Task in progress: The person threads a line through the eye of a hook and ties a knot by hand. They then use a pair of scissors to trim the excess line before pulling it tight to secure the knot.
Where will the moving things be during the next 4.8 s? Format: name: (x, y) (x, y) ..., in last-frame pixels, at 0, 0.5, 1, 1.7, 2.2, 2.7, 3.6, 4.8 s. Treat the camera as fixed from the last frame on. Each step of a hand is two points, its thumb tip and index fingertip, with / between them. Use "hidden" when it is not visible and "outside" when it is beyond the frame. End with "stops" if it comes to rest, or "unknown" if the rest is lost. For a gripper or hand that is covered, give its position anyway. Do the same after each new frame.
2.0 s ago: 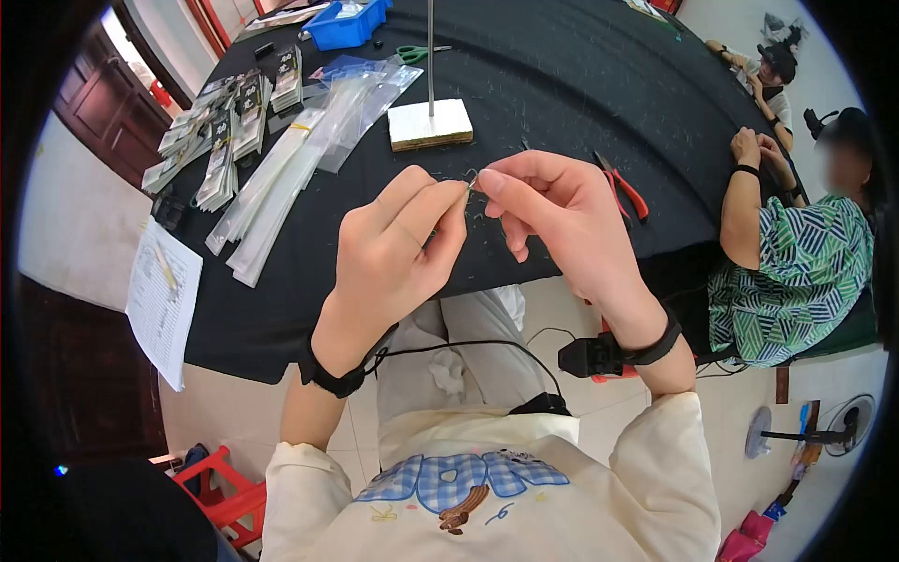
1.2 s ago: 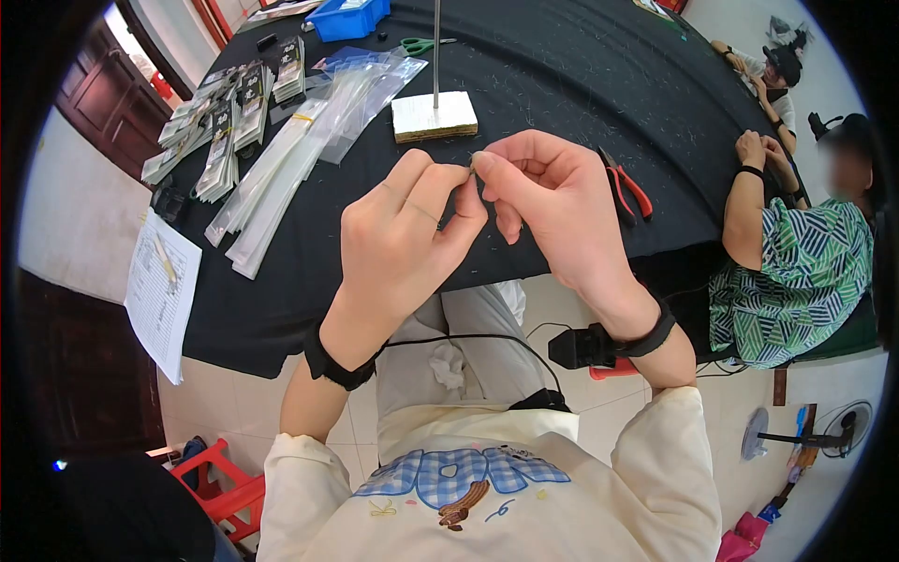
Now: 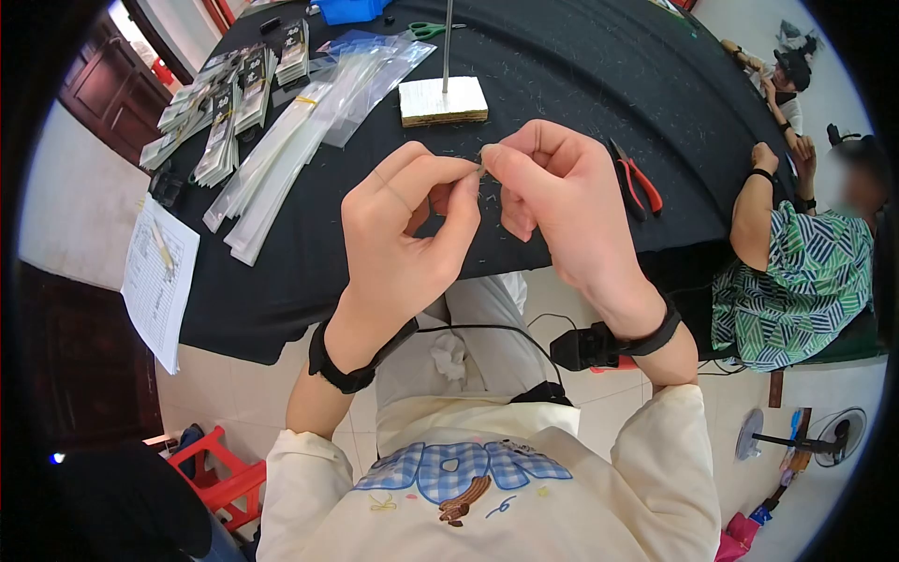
small fishing hook with tied line: (480, 167) (480, 175) (499, 145) outside outside outside outside hidden
left hand: (461, 183)/(465, 180) (464, 187)/(468, 190) (442, 157)/(460, 128) (366, 62)/(403, 72) (406, 32)/(417, 30) (403, 35)/(417, 35) (409, 42)/(425, 40) (397, 42)/(422, 35)
right hand: (493, 152)/(492, 168) (493, 161)/(493, 176) (519, 133)/(505, 141) outside outside outside outside (317, 106)/(320, 93)

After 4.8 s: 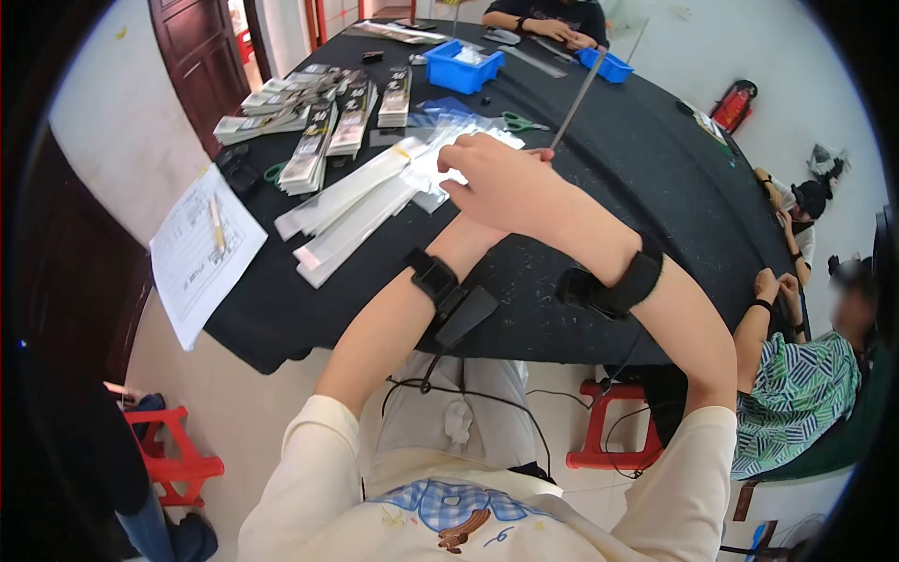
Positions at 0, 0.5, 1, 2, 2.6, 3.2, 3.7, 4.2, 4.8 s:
clear plastic sleeve: hidden hidden (351, 239) (371, 188) (502, 45) (701, 125) (646, 34) (643, 18) (647, 12)
left hand: (518, 146)/(536, 145) (530, 155)/(544, 153) stops
right hand: (448, 180)/(452, 169) (387, 238)/(378, 227) (383, 233)/(384, 234) (357, 206)/(366, 204) (507, 91)/(469, 86) (708, 139)/(695, 129) (651, 62)/(639, 58) (637, 32)/(636, 40) (628, 22)/(634, 31)

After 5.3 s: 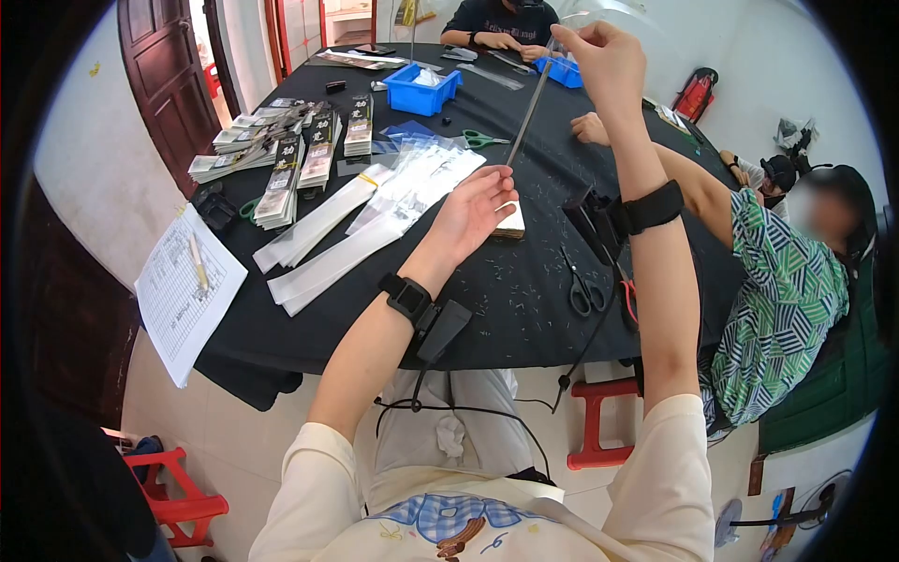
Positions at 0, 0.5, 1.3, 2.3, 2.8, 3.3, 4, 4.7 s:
clear plastic sleeve: (597, 17) (596, 20) (551, 63) (524, 124) (521, 120) (527, 106) (401, 68) (394, 129)
right hand: (554, 27)/(572, 42) (539, 44)/(558, 54) (525, 101)/(538, 111) (553, 83)/(561, 82) (551, 63)/(555, 64) (561, 45)/(564, 46) (425, 33)/(420, 42) (447, 96)/(441, 100)

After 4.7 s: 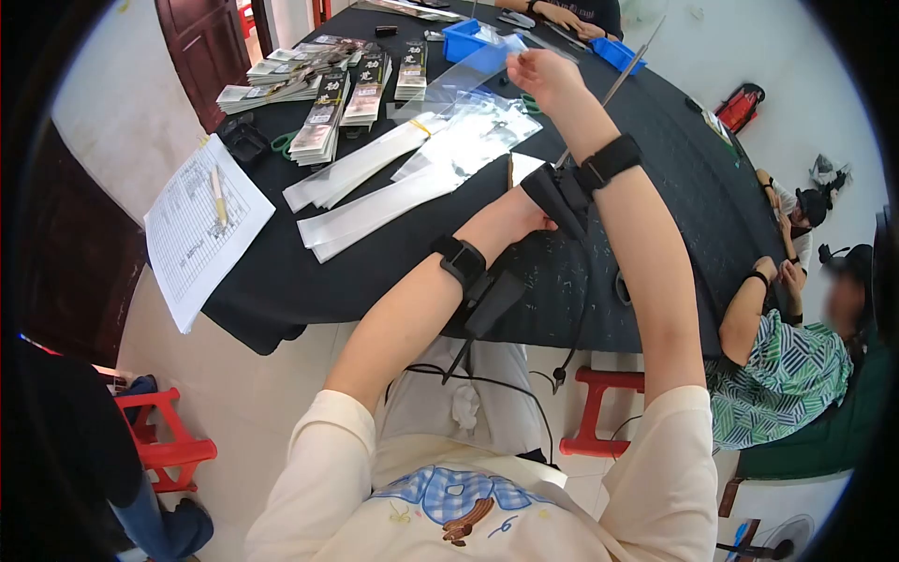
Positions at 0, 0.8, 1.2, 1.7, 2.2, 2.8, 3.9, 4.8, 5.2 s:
clear plastic sleeve: (464, 77) (468, 118) hidden hidden hidden hidden hidden hidden hidden
right hand: (523, 55)/(515, 57) (634, 219)/(630, 208) (634, 303)/(631, 276) (656, 239)/(655, 234) (652, 239)/(658, 236) (655, 238)/(659, 243) (650, 241)/(656, 244) (646, 241)/(654, 247) (653, 237)/(655, 232)

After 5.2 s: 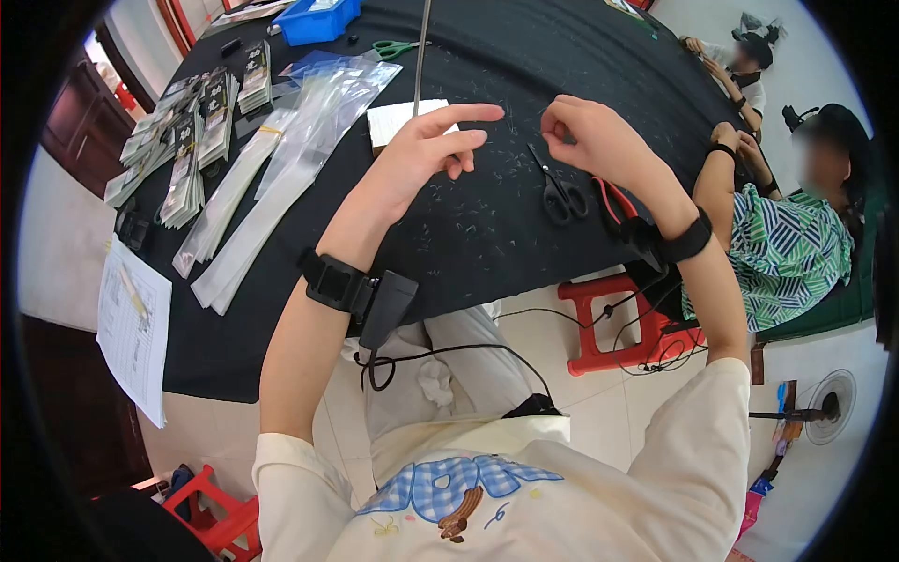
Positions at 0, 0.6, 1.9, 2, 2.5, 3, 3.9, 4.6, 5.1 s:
small metal fishing hook: (544, 133) (504, 155) (490, 151) (491, 152) (497, 155) (536, 159) (536, 176) (484, 175) (476, 184)
thin fishing line: hidden (500, 158) (488, 149) (489, 149) (494, 152) (519, 166) (517, 177) (463, 162) (455, 159)
left hand: (486, 139)/(500, 118) (498, 164)/(500, 165) (484, 145)/(485, 152) (484, 146)/(488, 153) (485, 148)/(489, 154) (494, 171)/(500, 177) (489, 168)/(493, 180) (438, 149)/(436, 154) (432, 130)/(427, 134)
right hand: (555, 139)/(556, 132) (518, 168)/(528, 157) (496, 158)/(494, 156) (497, 158)/(493, 157) (505, 160)/(498, 161) (547, 163)/(543, 161) (544, 180)/(542, 183) (491, 178)/(490, 181) (488, 189)/(484, 182)

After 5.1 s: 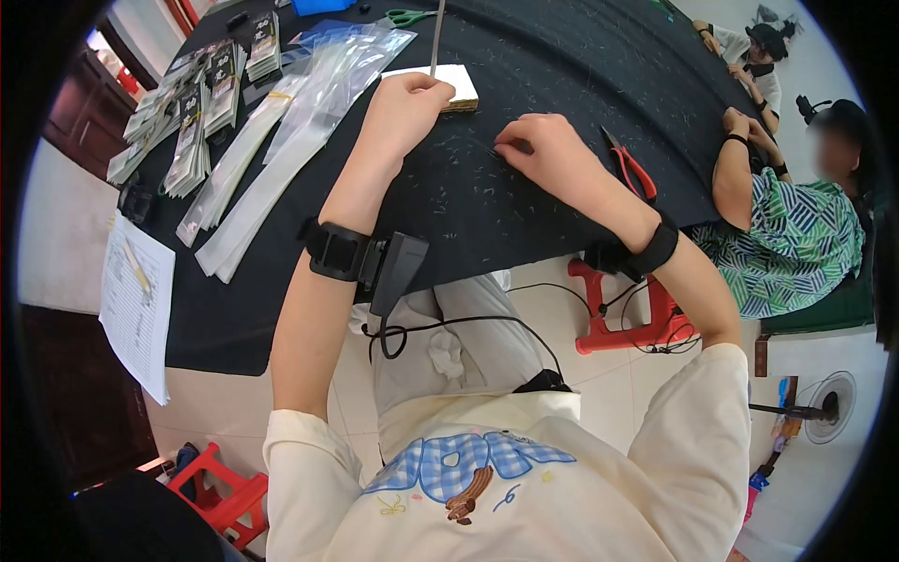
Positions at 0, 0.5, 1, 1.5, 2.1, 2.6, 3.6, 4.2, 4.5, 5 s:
small metal fishing hook: (496, 146) (487, 154) (486, 152) (522, 121) (540, 123) (577, 119) (585, 120) (561, 122) (553, 132) (510, 163)
thin fishing line: (475, 119) (472, 125) (473, 124) (509, 117) (524, 122) (527, 97) (544, 104) (542, 99) (527, 95) (491, 133)
left hand: (451, 88)/(445, 94) (452, 95)/(448, 98) (457, 94)/(455, 99) (490, 113)/(494, 111) (501, 121)/(504, 127) (458, 63)/(468, 79) (465, 71)/(490, 90) (458, 68)/(527, 78) (438, 39)/(471, 21) (427, 35)/(462, 13)
right hand: (509, 151)/(504, 144) (496, 153)/(495, 146) (492, 159)/(495, 152) (532, 130)/(528, 142) (549, 122)/(565, 140) (597, 128)/(599, 137) (596, 128)/(603, 139) (578, 130)/(586, 141) (571, 144)/(575, 153) (529, 173)/(533, 189)

